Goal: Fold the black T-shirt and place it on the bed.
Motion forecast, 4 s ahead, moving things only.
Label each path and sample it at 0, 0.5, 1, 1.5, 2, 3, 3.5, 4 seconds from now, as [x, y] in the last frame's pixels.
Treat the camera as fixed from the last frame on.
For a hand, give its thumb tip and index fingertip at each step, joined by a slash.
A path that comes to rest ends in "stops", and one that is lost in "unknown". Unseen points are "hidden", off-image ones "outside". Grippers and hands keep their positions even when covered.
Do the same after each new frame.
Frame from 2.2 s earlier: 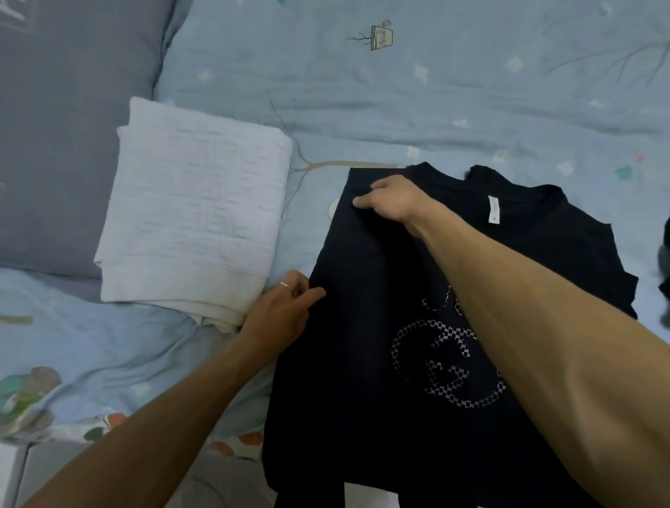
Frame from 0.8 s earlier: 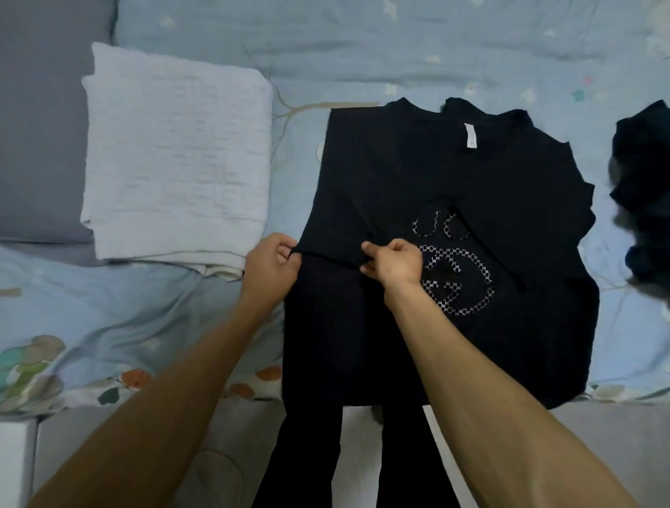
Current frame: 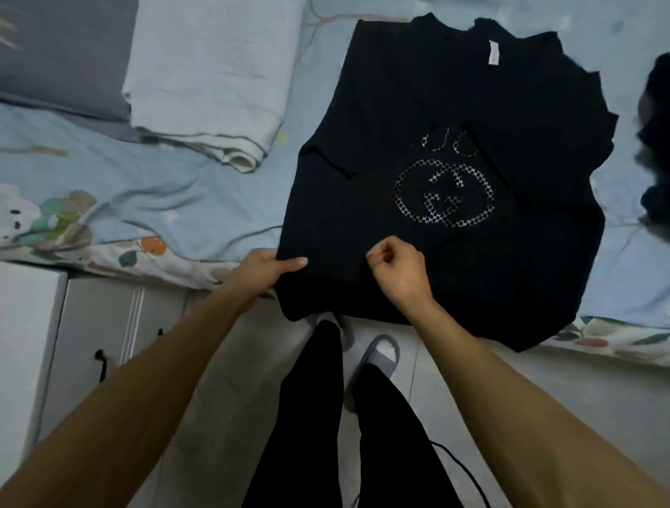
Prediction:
black T-shirt with studded logo: [448, 183] [451, 203] [444, 220] [445, 256] [486, 207] [417, 127] [437, 123] [468, 143]
left hand: [307, 259]/[305, 257] [287, 311]/[289, 310] [280, 334]/[275, 323] [244, 378]/[222, 349] [266, 252]/[276, 248] [316, 25]/[320, 32] [397, 90]/[387, 50] [454, 127]/[464, 102]
right hand: [374, 254]/[370, 258] [377, 336]/[378, 344] [386, 335]/[381, 327] [436, 404]/[452, 392] [521, 319]/[528, 315] [473, 38]/[466, 50] [471, 111]/[492, 81] [527, 195]/[524, 173]

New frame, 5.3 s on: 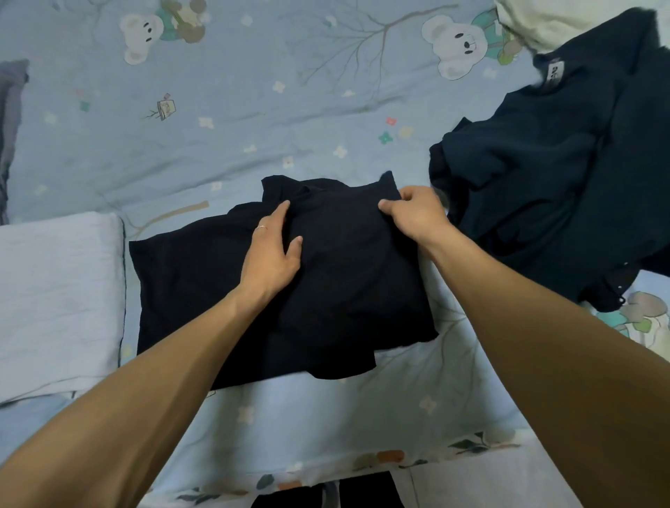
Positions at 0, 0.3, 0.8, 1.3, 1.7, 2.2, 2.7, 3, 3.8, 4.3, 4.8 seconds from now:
black T-shirt with studded logo: [304, 288] [317, 289] [305, 278] [266, 273] [286, 289] [282, 294] [284, 282] [276, 285] [270, 286] outside outside
left hand: [299, 237]/[284, 200] [312, 239]/[294, 209] [328, 189]/[333, 186] [344, 239]/[340, 219] [379, 288]/[359, 249] [371, 319]/[359, 279] [237, 370]/[226, 318] [229, 380]/[222, 331] [195, 375]/[203, 341] outside outside
right hand: [381, 198]/[388, 204] [387, 196]/[392, 205] [399, 185]/[396, 185] [413, 229]/[415, 238] [424, 304]/[444, 324] [427, 317]/[439, 306] [368, 338]/[354, 292] [361, 329]/[354, 292] [364, 339]/[353, 333] outside outside

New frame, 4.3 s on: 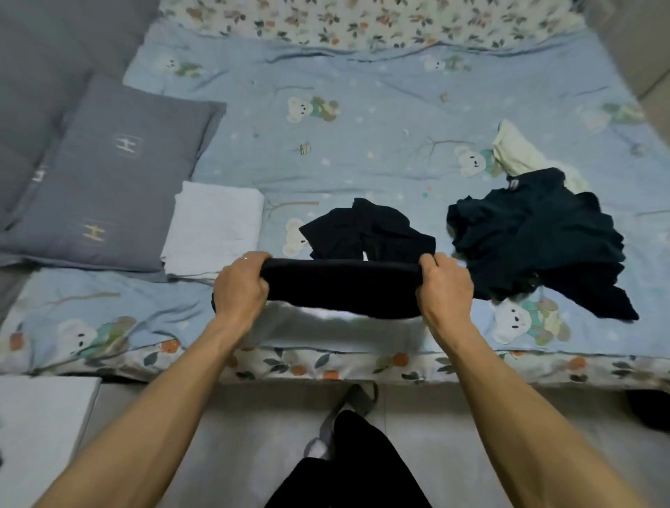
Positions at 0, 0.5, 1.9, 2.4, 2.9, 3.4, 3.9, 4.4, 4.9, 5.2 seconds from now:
black T-shirt with studded logo: [343, 285] [335, 365] [359, 324] [299, 315] [296, 308] [294, 309] [294, 313] [288, 315] [237, 290] [201, 207]
left hand: [254, 278]/[269, 259] [246, 335]/[259, 334] [411, 285]/[417, 287] [298, 287]/[305, 285] [246, 292]/[256, 293] [264, 336]/[259, 343] [255, 337]/[252, 337] [254, 335]/[251, 330] [178, 263]/[175, 262] [132, 183]/[130, 178]
right hand: [439, 294]/[430, 283] [432, 345]/[429, 339] [416, 324]/[419, 331] [308, 314]/[315, 316] [249, 319]/[259, 322] [270, 343]/[273, 345] [314, 340]/[315, 331] [322, 330]/[323, 333] [283, 270]/[282, 275] [235, 186]/[233, 192]

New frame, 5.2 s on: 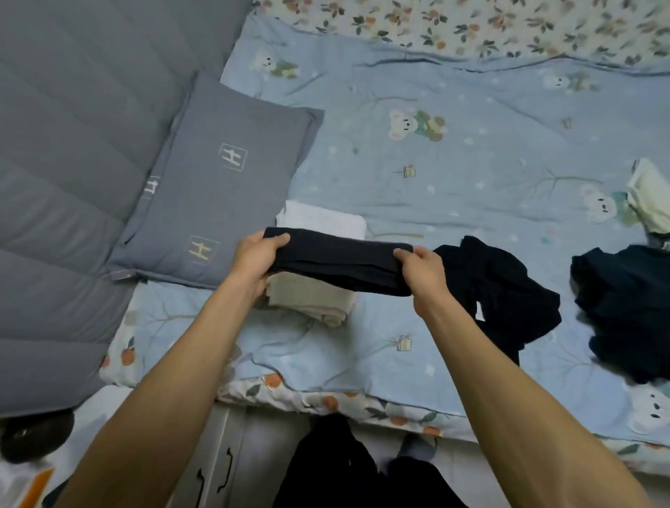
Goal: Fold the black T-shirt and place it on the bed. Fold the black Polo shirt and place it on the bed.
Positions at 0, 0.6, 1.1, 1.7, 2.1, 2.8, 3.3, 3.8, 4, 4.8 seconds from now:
black T-shirt with studded logo: [340, 260] [312, 249] [313, 249] [312, 253] [319, 266] stops
black polo shirt with white logo: [497, 293] [497, 293] [497, 293] [497, 293] [497, 293] [502, 301] [457, 342] [450, 321] [457, 328] [466, 264]
left hand: [289, 240]/[290, 237] [270, 280]/[268, 286] [270, 281]/[269, 287] [288, 315]/[300, 302] [399, 313]/[407, 316] [488, 310]/[488, 311] [482, 309]/[485, 311] [434, 271]/[435, 278] [473, 287]/[459, 270] [487, 203]/[472, 221]
right hand: [397, 255]/[395, 261] [348, 296]/[346, 299] [348, 289]/[348, 291] [350, 325]/[349, 315] [458, 340]/[454, 336] [548, 349]/[541, 342] [491, 358]/[485, 315] [505, 330]/[493, 327] [513, 301]/[513, 308] [636, 233]/[611, 233]

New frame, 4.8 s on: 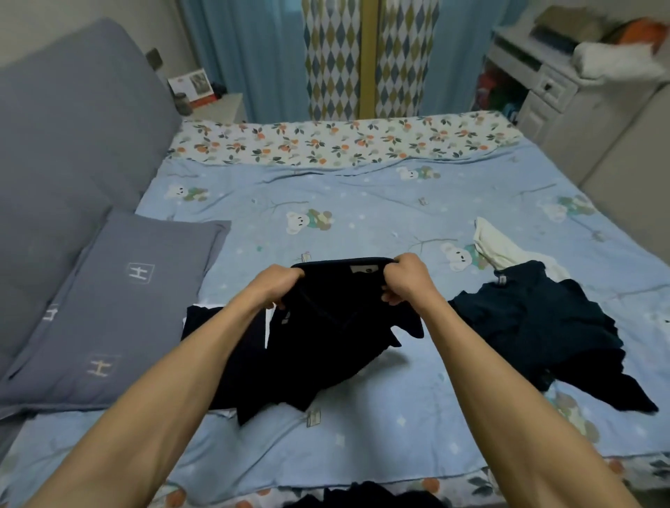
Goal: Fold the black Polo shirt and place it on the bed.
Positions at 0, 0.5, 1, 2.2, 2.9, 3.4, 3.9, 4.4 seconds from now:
black polo shirt with white logo: [325, 325] [346, 285] [365, 268] [398, 330] outside outside [369, 439] [357, 394]
left hand: [301, 274]/[295, 289] [294, 218]/[307, 213] [305, 195]/[313, 197] [286, 256]/[292, 236] outside outside [297, 344]/[292, 350] [305, 295]/[303, 302]
right hand: [396, 276]/[385, 279] [425, 213]/[415, 197] [444, 185]/[447, 207] [600, 271]/[596, 260] outside outside [451, 355]/[455, 372] [395, 296]/[400, 307]

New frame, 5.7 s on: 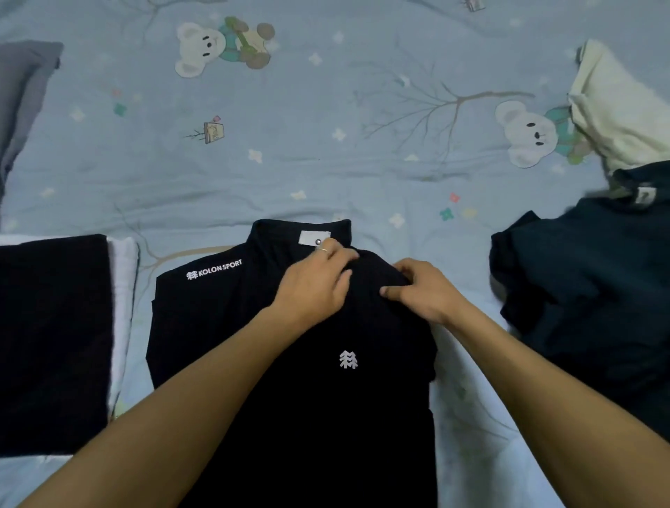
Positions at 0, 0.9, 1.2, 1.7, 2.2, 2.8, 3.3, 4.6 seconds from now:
black polo shirt with white logo: [309, 377] [340, 398] [346, 410] [346, 439] [312, 442] [320, 468] [304, 464] [332, 470]
left hand: [348, 270]/[353, 248] [387, 268]/[393, 265] [430, 292]/[423, 281] [395, 315]/[395, 296] [349, 379]/[341, 362] [347, 401]/[337, 396] [438, 488]/[442, 465] outside/[462, 492]
right hand: [380, 290]/[385, 282] [467, 313]/[479, 328] [480, 343]/[489, 338] [497, 334]/[498, 332] [414, 449]/[422, 401] [455, 455]/[458, 483] outside outside

